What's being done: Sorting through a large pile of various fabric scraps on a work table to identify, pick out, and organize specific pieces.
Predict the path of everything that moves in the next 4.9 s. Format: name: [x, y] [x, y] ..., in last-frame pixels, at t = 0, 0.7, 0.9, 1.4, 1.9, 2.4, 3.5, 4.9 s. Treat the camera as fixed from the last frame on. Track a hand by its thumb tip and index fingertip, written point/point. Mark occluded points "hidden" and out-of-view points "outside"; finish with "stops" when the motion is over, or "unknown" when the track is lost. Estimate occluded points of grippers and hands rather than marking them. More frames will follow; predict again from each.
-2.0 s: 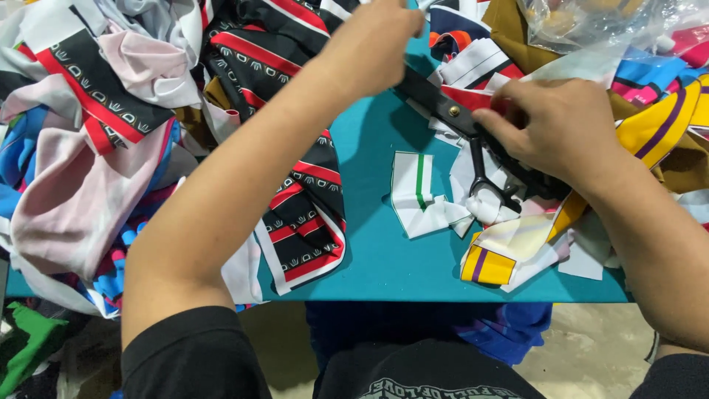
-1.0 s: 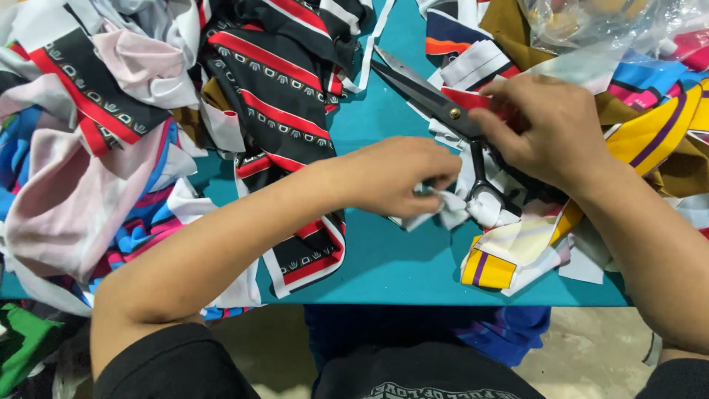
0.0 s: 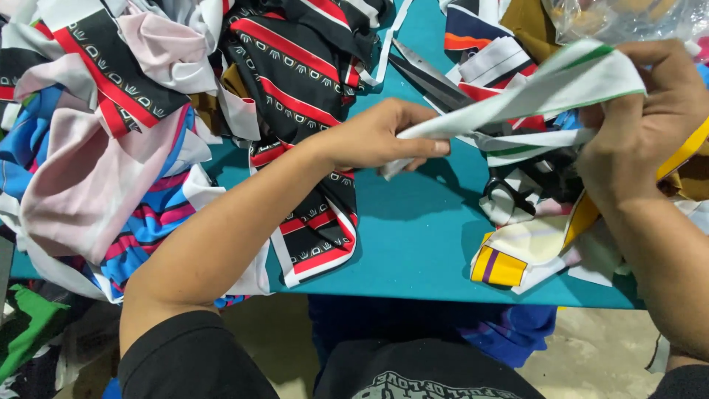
white fabric strip with green stripe: [526, 100] [476, 141] [461, 125] [412, 133] [474, 143] [450, 129] [482, 148] [451, 177]
left hand: [440, 147]/[449, 149] [453, 142]/[460, 122] [425, 113]/[437, 112] [389, 99]/[394, 98] [445, 148]/[466, 114] [436, 105]/[431, 93] [445, 152]/[452, 143] [467, 179]/[505, 107]
right hand: [614, 68]/[604, 68] [491, 141]/[507, 109] [508, 151]/[518, 126] [466, 169]/[449, 161] [490, 146]/[469, 139] [481, 169]/[461, 155] [495, 180]/[461, 131] [468, 198]/[466, 140]

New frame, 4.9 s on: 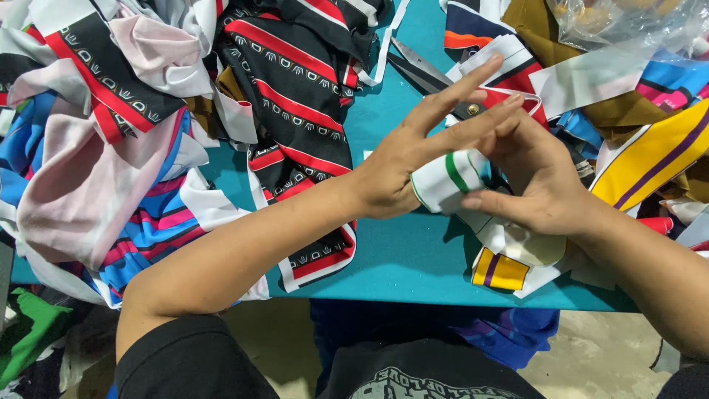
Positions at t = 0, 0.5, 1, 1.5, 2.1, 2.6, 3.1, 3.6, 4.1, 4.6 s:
white fabric strip with green stripe: [452, 181] [441, 168] [434, 136] [463, 183] [435, 139] [440, 135] [446, 147] [451, 157] [448, 152] [451, 150]
left hand: [468, 184]/[508, 110] [462, 157]/[493, 100] [393, 62]/[409, 48] [437, 173]/[466, 108] [410, 117]/[421, 96] [422, 173]/[419, 169] [438, 109]/[438, 114] [441, 161]/[472, 137] [439, 159]/[432, 152] [454, 157]/[451, 143]
right hand: [469, 202]/[467, 143] [447, 215]/[432, 186] [478, 178]/[453, 159] [466, 191]/[447, 182] [460, 159]/[454, 158] [465, 150]/[462, 137] [457, 173]/[445, 150] [463, 163]/[444, 147] [461, 172]/[455, 148] [469, 154]/[455, 139]

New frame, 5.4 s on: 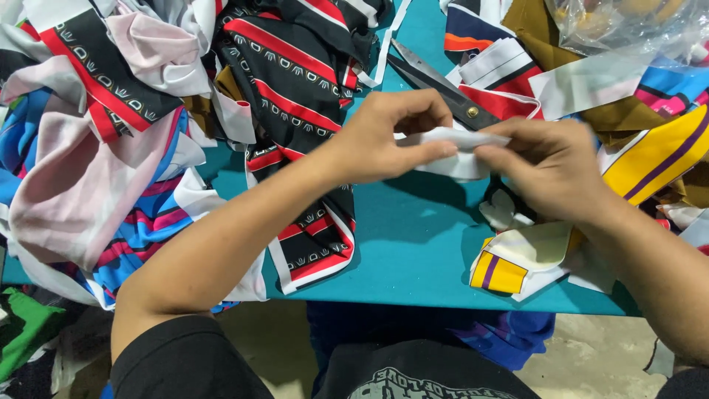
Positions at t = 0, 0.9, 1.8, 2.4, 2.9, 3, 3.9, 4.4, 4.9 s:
white fabric strip with green stripe: [456, 150] [506, 127] [489, 76] [466, 64] [460, 60] [465, 67] [429, 59] [435, 57] [438, 93]
left hand: [452, 153]/[451, 135] [367, 164]/[384, 169] [374, 51]/[375, 31] [355, 34]/outside [331, 30]/[342, 26] [332, 41]/[355, 56] [305, 5]/outside [336, 14]/outside [375, 39]/outside
right hand: [483, 156]/[474, 139] [648, 76]/[634, 82] [629, 80]/[610, 88] [597, 92]/[576, 86] [595, 85]/[575, 83] [597, 83]/[580, 84] [522, 106]/[515, 95] [525, 99]/[520, 90] [517, 116]/[498, 111]

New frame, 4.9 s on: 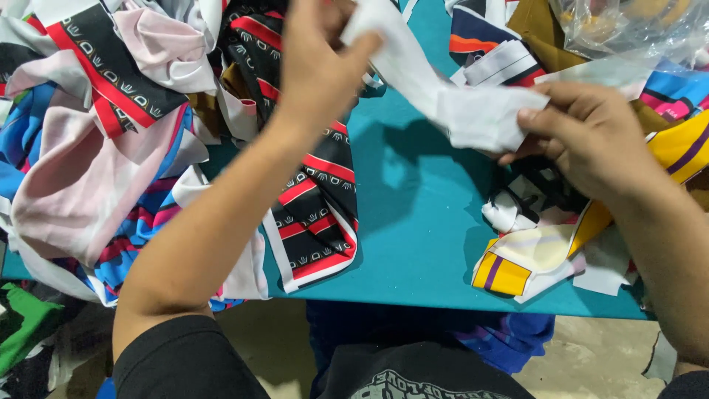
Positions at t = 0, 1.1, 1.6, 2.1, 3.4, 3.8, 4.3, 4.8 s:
white fabric strip with green stripe: [443, 94] [475, 143] [447, 169] [458, 157] [473, 147] [473, 148] [469, 154] [469, 179]
left hand: [382, 40]/outside [484, 176]/[482, 115] [454, 177]/[483, 140] [443, 161]/[450, 154] [448, 155]/[455, 125] [448, 169]/[446, 152] [457, 162]/[469, 146] [456, 170]/[452, 158]
right hand: [520, 119]/[501, 113] [489, 132]/[469, 132] [469, 184]/[459, 169] [486, 165]/[475, 140] [480, 154]/[484, 133] [485, 148]/[484, 129] [493, 154]/[473, 140] [492, 171]/[474, 169]

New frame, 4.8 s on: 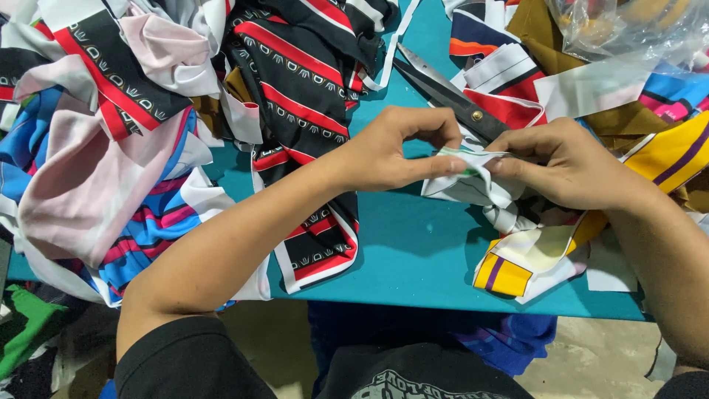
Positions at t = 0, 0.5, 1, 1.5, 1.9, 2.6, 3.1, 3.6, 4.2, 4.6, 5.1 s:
white fabric strip with green stripe: [471, 180] [464, 177] [446, 175] [448, 172] [433, 157] [450, 141] [452, 128] [481, 179] [472, 177] [468, 154] [442, 113]
left hand: [459, 170]/[455, 158] [444, 166]/[449, 163] [457, 155]/[461, 165] [448, 158]/[455, 155] [432, 143]/[436, 141] [439, 128]/[445, 123] [419, 89]/[421, 104] [470, 172]/[496, 151] [484, 181]/[483, 159] [439, 117]/[445, 103] [387, 53]/[394, 24]
right hand: [493, 172]/[476, 169] [484, 175]/[462, 149] [463, 206]/[449, 145] [485, 185]/[467, 189] [489, 181]/[466, 162] [510, 130]/[494, 113] [520, 127]/[506, 131] [504, 191]/[473, 167] [468, 212]/[460, 193] [481, 209]/[464, 185] [486, 167]/[483, 190]

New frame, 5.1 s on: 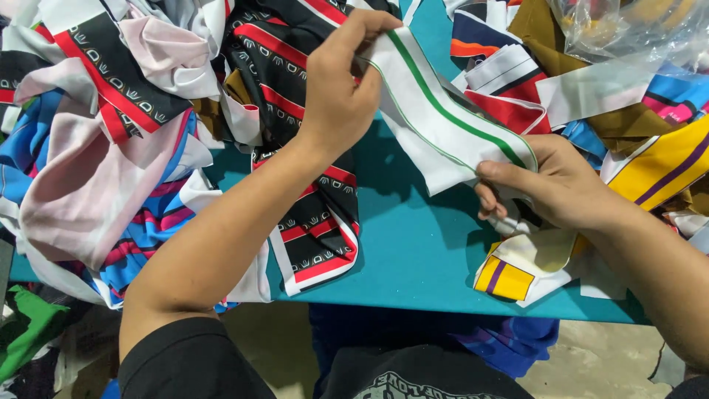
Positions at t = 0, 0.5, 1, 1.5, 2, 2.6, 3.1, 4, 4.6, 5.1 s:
white fabric strip with green stripe: [441, 116] [460, 158] [462, 200] [447, 202] [441, 202] [422, 196] [425, 201] [437, 176] [450, 178] [444, 179]
left hand: [385, 56]/[392, 27] [412, 138]/[456, 82] [456, 187]/[477, 177] [431, 204]/[441, 198] [456, 203]/[465, 175] [447, 172]/[438, 171] [411, 224]/[444, 206] [454, 152]/[456, 148] [471, 171]/[456, 161] [467, 171]/[447, 154]
right hand: [485, 170]/[482, 193] [478, 188]/[454, 165] [479, 207]/[456, 190] [476, 209]/[452, 184] [463, 198]/[450, 191] [469, 197]/[453, 172] [469, 182]/[461, 156] [485, 148]/[482, 143] [484, 149]/[471, 150] [474, 172]/[461, 160]

